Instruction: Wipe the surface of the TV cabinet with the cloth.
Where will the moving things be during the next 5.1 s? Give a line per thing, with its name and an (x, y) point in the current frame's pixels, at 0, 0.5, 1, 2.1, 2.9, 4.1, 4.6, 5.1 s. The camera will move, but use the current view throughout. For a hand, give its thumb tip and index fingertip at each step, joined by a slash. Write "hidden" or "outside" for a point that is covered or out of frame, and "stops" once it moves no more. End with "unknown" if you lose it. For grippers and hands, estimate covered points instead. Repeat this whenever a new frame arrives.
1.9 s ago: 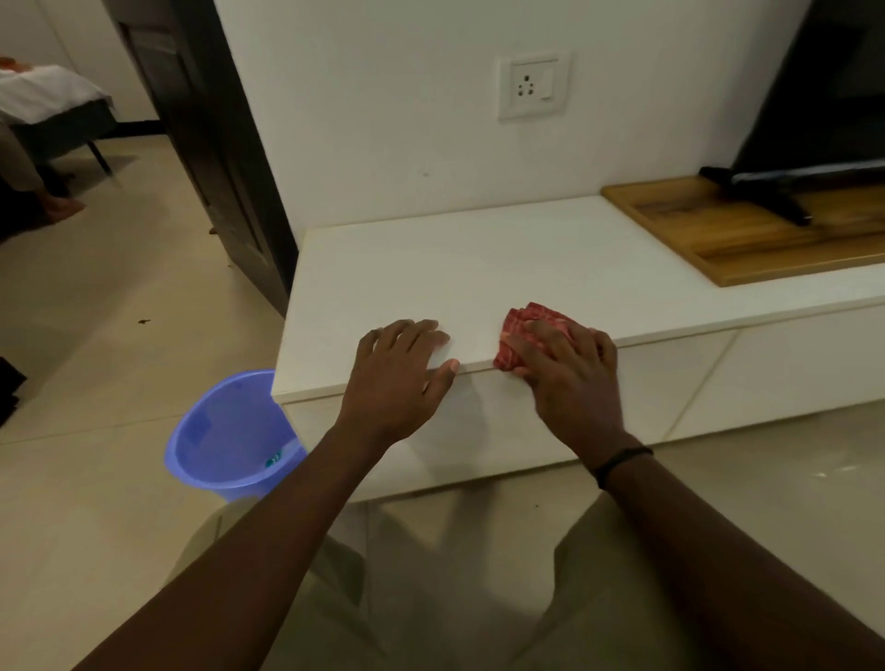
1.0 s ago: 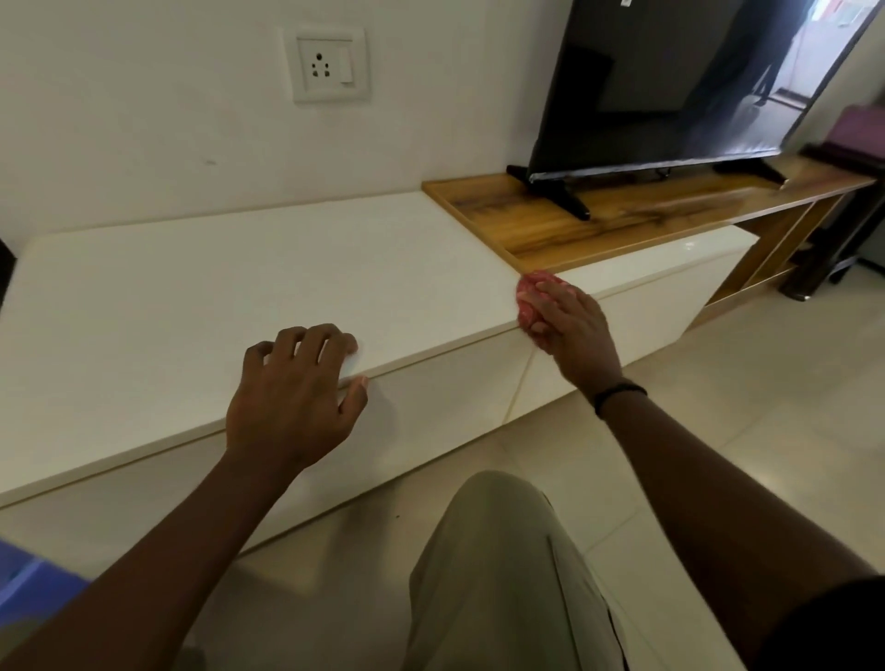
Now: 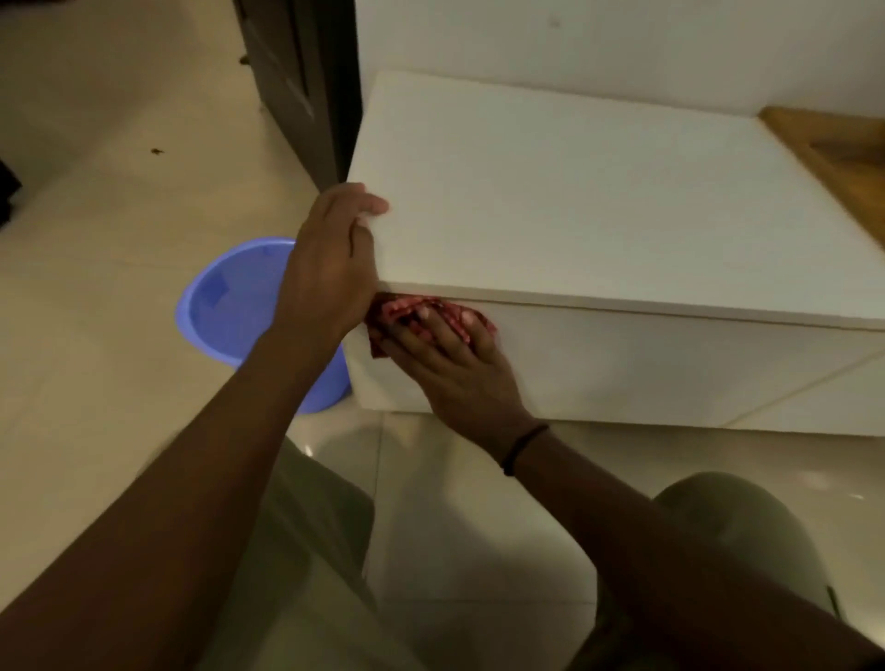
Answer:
red checkered cloth: (429, 321) (364, 375) (364, 396) (462, 328) (524, 301) (473, 411) (547, 394) (650, 370)
left hand: (349, 228)/(375, 212) (342, 265)/(341, 240) (338, 264)/(340, 235) (404, 304)/(400, 266) (406, 310)/(434, 260) (513, 341)/(535, 305) unknown
right hand: (431, 349)/(389, 324) (399, 390)/(349, 380) (386, 422)/(344, 421) (481, 351)/(440, 324) (519, 329)/(525, 278) (499, 413)/(490, 412) unknown

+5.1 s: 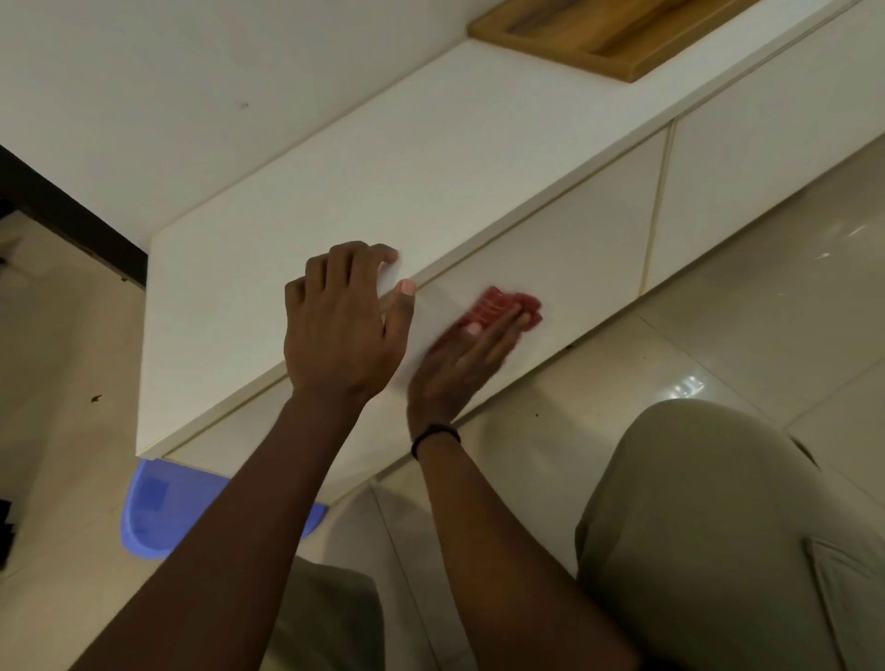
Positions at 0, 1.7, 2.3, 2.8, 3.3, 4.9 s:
red checkered cloth: (501, 311) (495, 381) (429, 244) (566, 226) (520, 357) (611, 234)
left hand: (394, 280)/(379, 257) (414, 283)/(390, 258) (414, 277)/(381, 263) (419, 282)/(388, 259) (461, 230)/(434, 216) (496, 202)/(485, 188)
right hand: (465, 320)/(508, 302) (520, 368)/(502, 361) (379, 288)/(420, 239) (548, 247)/(585, 226) (549, 324)/(524, 333) (626, 218)/(653, 204)

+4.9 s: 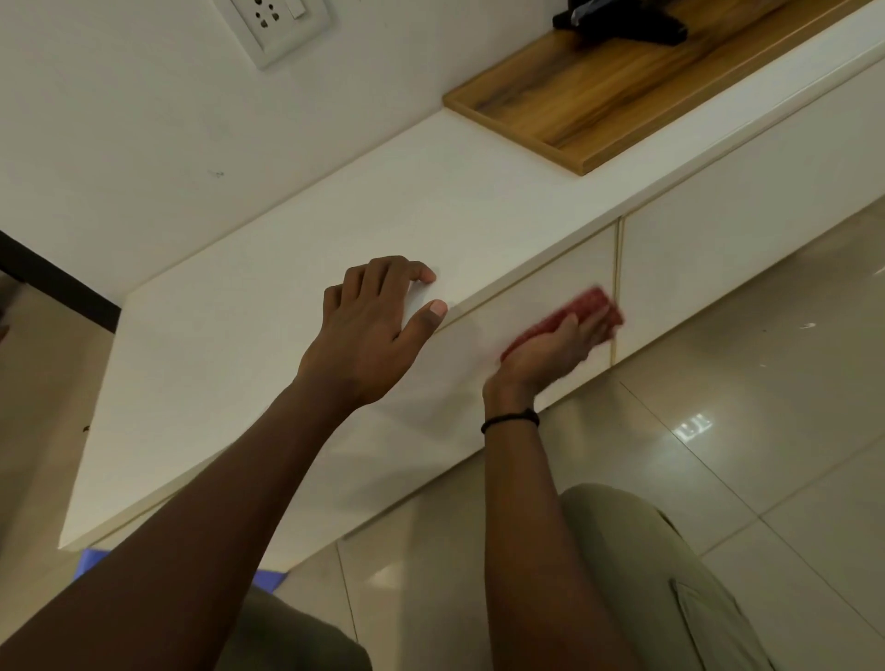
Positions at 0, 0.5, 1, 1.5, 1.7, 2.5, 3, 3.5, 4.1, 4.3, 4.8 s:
red checkered cloth: (564, 320) (575, 226) (505, 266) (615, 232) (603, 214) (662, 201) (603, 346) (682, 182) (683, 265) (671, 169) (754, 122)
left hand: (431, 302)/(429, 280) (433, 305)/(430, 279) (442, 307)/(431, 278) (574, 205)/(579, 196) (569, 218)/(561, 203) (643, 183)/(604, 186) (632, 194)/(612, 184) (652, 183)/(614, 177) (660, 191)/(616, 179) (668, 187)/(615, 177) (681, 209)/(619, 182)
right hand: (577, 308)/(608, 291) (551, 246)/(588, 218) (489, 289)/(524, 250) (620, 225)/(661, 209) (574, 247)/(624, 214) (618, 230)/(667, 193) (618, 332)/(620, 336) (657, 216)/(694, 183) (695, 257)/(727, 245) (652, 199)/(694, 163) (740, 129)/(784, 101)

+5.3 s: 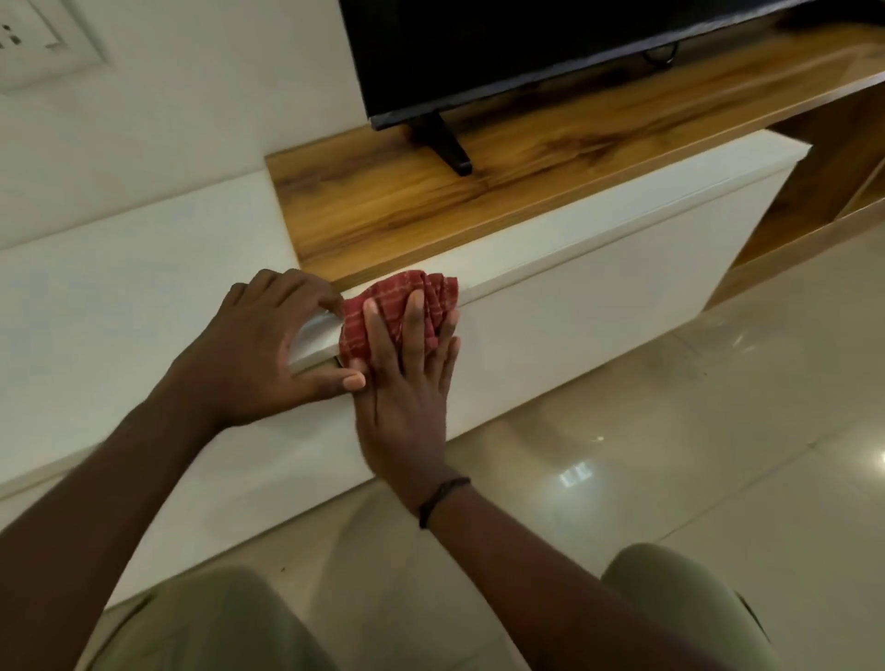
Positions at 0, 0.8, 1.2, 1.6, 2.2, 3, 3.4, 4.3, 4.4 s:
red checkered cloth: (398, 315) (557, 311) (447, 336) (496, 384) (545, 357) (564, 333) (563, 248) (629, 221) (665, 225)
left hand: (361, 372)/(343, 312) (360, 349)/(342, 311) (358, 348)/(341, 313) (356, 350)/(341, 312) (492, 290)/(476, 257) (493, 287)/(477, 253) (492, 292)/(482, 253) (548, 275)/(541, 235) (584, 264)/(580, 224)
right hand: (359, 357)/(381, 299) (553, 315)/(587, 303) (409, 359)/(457, 321) (485, 374)/(503, 388) (544, 353)/(570, 358) (561, 334)/(595, 330) (539, 271)/(578, 228) (626, 230)/(660, 209) (670, 229)/(701, 219)

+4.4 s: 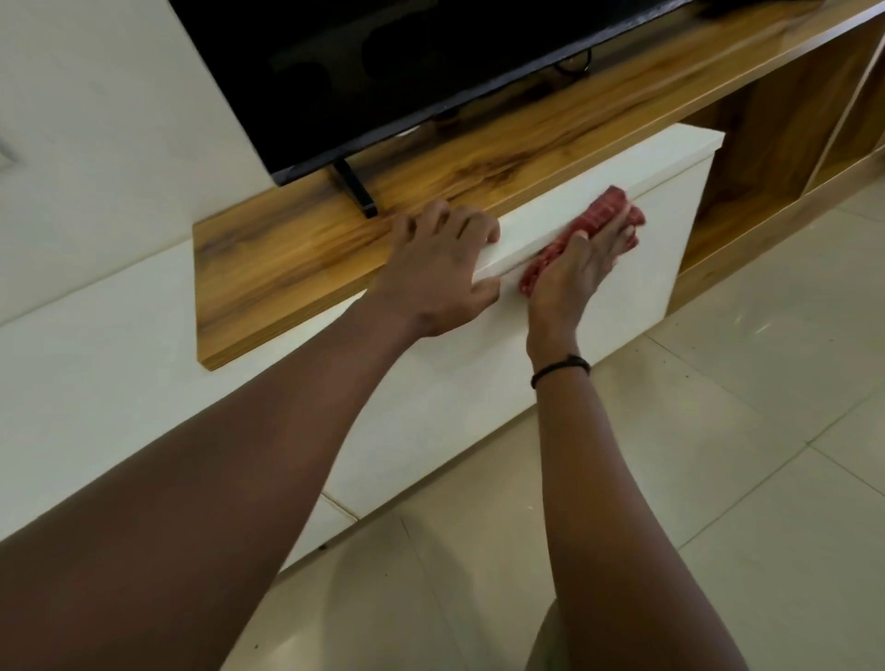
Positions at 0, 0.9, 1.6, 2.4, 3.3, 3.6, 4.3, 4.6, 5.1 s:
red checkered cloth: (581, 235) (636, 213) (557, 202) (257, 364) (271, 320) (470, 217) (531, 189) (592, 158) (661, 125)
left hand: (492, 291)/(485, 249) (494, 272)/(483, 234) (482, 255)/(471, 199) (163, 312)/(195, 297) (141, 315)/(180, 298) (364, 266)/(361, 245) (410, 270)/(409, 247) (470, 249)/(446, 225) (584, 214)/(571, 194)
right hand: (582, 240)/(619, 224) (644, 203)/(678, 190) (505, 229)/(511, 204) (200, 407)/(194, 398) (298, 309)/(300, 266) (473, 197)/(478, 176) (522, 178)/(575, 153) (586, 141)/(632, 121) (694, 82)/(706, 86)

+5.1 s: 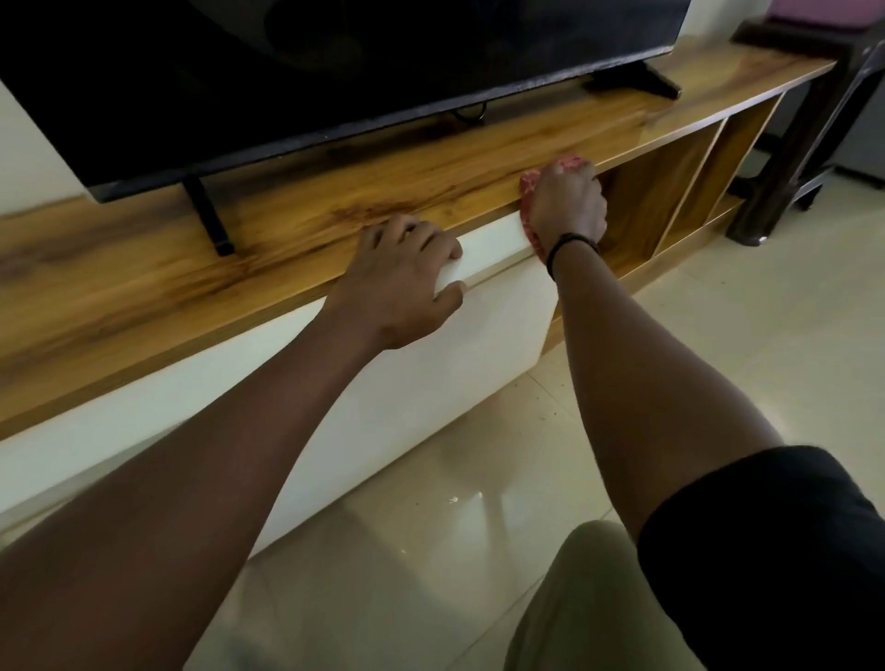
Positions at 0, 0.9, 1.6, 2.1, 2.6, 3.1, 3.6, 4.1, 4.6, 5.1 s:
red checkered cloth: (539, 196) (495, 377) (506, 360) (445, 377) (542, 259) (556, 220) (569, 234) (532, 337) (543, 288) (560, 326)
left hand: (458, 284)/(450, 257) (455, 282)/(447, 256) (454, 285)/(446, 257) (451, 282)/(449, 258) (451, 283)/(443, 259) (442, 283)/(434, 262) (544, 165)/(538, 169) (551, 158)/(542, 163) stops
right hand: (566, 166)/(578, 168) (511, 377)/(501, 384) (521, 342)/(526, 347) (430, 387)/(467, 360) (548, 267)/(572, 260) (569, 189)/(551, 196) (572, 212)/(557, 223) (537, 306)/(520, 325) (514, 239)/(493, 248) (561, 300)/(543, 324)

